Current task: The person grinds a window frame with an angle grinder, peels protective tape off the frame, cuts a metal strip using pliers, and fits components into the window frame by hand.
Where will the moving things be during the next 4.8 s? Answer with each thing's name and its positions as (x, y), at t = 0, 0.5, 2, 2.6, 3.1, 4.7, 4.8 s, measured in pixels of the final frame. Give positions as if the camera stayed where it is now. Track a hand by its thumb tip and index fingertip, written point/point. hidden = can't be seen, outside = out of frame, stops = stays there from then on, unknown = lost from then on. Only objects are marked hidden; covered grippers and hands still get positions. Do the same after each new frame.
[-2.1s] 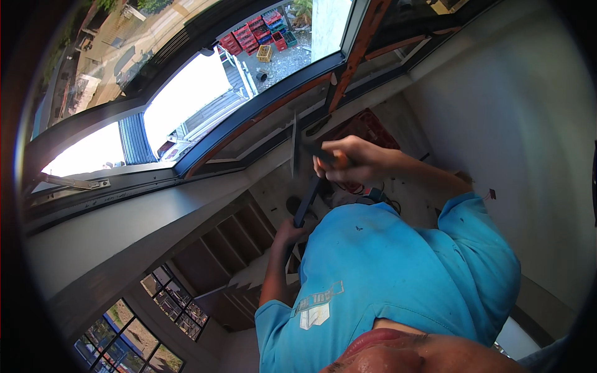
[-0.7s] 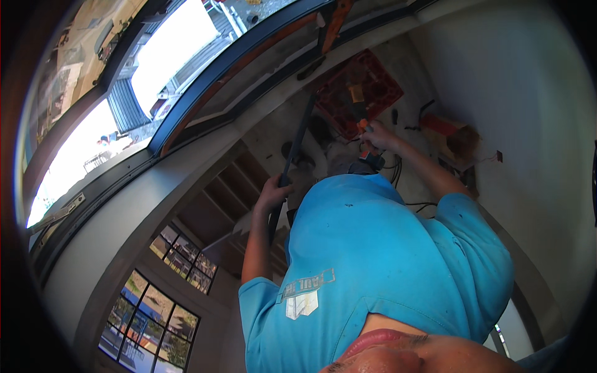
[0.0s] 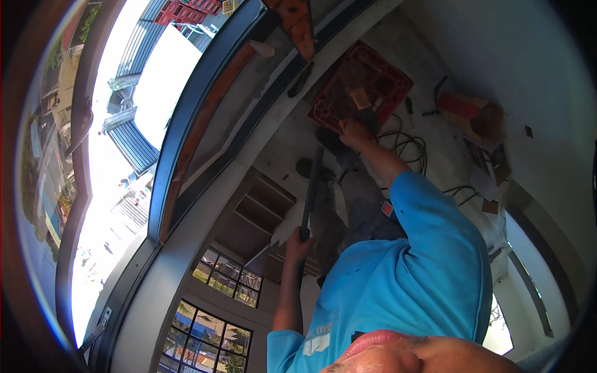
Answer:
long black metal strip: (312, 194) (308, 198) (474, 98) hidden outside stops
orange-handled pliers: (345, 124) (330, 120) hidden (344, 118) stops
left hand: (312, 238)/(305, 231) (311, 249)/(304, 238) (450, 248)/(459, 203) unknown
right hand: (342, 139)/(348, 125) (331, 124)/(338, 118) (423, 224)/(425, 194) unknown

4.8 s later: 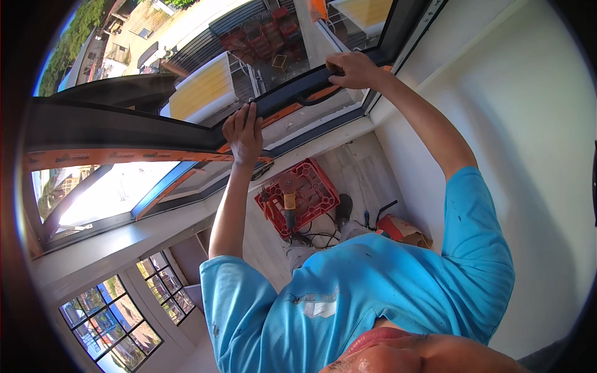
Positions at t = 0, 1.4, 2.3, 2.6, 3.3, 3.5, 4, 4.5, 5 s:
long black metal strip: (293, 89) (291, 84) (307, 76) (298, 75) (290, 78) (288, 87) (288, 87) hidden hidden
black-framed glass window sash: (238, 54) (238, 54) (243, 64) (237, 53) (229, 51) (233, 74) stops
left hand: (258, 119)/(253, 104) (277, 123)/(248, 102) (274, 131)/(253, 103) (264, 142)/(247, 115) (297, 228)/(287, 214) (301, 249)/(292, 241) (291, 248)/(284, 244) (177, 195)/(167, 190) (187, 166)/(166, 152)
right hand: (333, 81)/(335, 71) (341, 46)/(350, 52) (281, 86)/(288, 85) (267, 69)/(275, 76) (272, 77)/(280, 80) (290, 69)/(295, 80) (356, 65)/(352, 72) (379, 262)/(378, 263) (324, 311)/(325, 310)

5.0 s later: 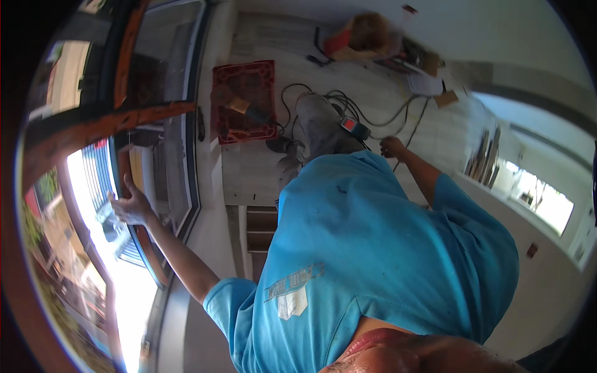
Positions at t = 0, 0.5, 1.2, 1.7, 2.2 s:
left hand: (128, 175)/(109, 194) (295, 343)/(305, 192) (556, 185)/(551, 162) (518, 215)/(520, 198) (425, 116)/(417, 120)
right hand: (378, 145)/(378, 145) (387, 148)/(386, 146) (404, 138)/(401, 139) (369, 176)/(368, 180) (426, 155)/(415, 157)

